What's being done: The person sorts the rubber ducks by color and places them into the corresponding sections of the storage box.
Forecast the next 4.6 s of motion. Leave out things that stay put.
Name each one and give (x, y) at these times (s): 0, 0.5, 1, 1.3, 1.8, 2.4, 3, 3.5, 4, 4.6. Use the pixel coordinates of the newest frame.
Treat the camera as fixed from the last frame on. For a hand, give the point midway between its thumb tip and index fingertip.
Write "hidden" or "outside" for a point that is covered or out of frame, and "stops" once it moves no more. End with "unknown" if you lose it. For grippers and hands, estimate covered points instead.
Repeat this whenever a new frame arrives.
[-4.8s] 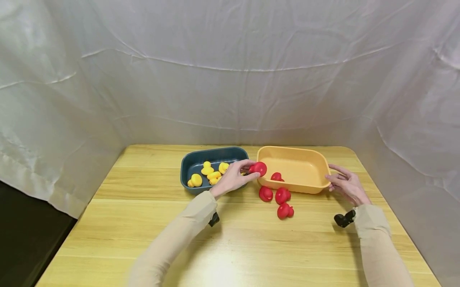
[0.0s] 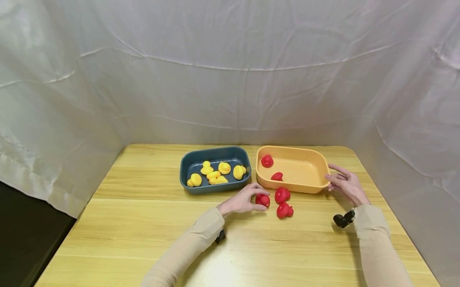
red rubber duck: (263, 200) (260, 202) (260, 202) (261, 202) (261, 200) (263, 195) (266, 186) (272, 180) (279, 176) (285, 173)
left hand: (269, 202) (267, 205) (267, 205) (267, 204) (266, 202) (267, 196) (271, 187) (277, 180) (284, 175) (290, 173)

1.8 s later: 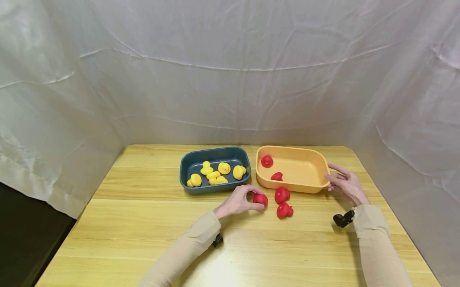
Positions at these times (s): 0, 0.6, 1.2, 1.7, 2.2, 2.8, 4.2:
red rubber duck: (261, 200) (262, 195) (266, 186) (272, 179) (279, 175) (285, 173) (298, 179)
left hand: (266, 202) (267, 195) (271, 187) (277, 180) (284, 175) (290, 172) (288, 172)

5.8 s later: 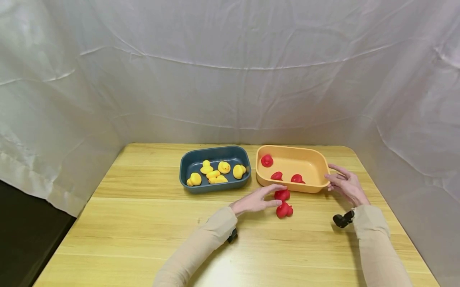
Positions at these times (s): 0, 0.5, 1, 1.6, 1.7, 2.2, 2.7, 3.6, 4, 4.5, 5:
red rubber duck: (282, 195) (282, 196) (276, 196) (264, 199) (264, 199) (264, 199) (264, 199) (265, 192) (266, 187) (266, 178) (268, 171)
left hand: (285, 195) (286, 196) (281, 196) (272, 199) (272, 198) (269, 200) (267, 201) (268, 194) (268, 189) (268, 180) (270, 172)

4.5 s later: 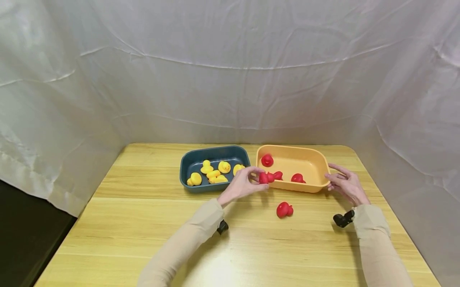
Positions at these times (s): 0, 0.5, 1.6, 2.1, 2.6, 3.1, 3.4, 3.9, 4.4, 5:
red rubber duck: (266, 178) (268, 170) (279, 163) (282, 161) (300, 163) stops
left hand: (268, 180) (270, 172) (282, 163) (282, 160) (276, 164) (274, 191) (277, 196) (280, 201) (286, 205) (288, 208)

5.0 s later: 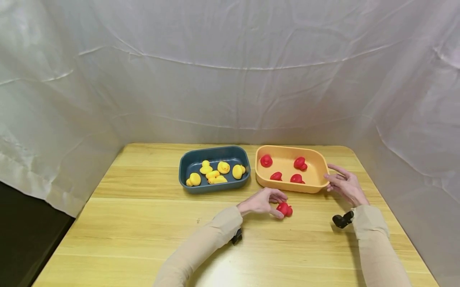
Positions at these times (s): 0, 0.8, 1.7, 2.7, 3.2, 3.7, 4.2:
red rubber duck: (285, 210) (285, 209) (279, 192) (272, 178) (273, 168) (271, 164) (270, 164)
left hand: (287, 208) (287, 207) (280, 191) (275, 178) (274, 169) (273, 164) (272, 162)

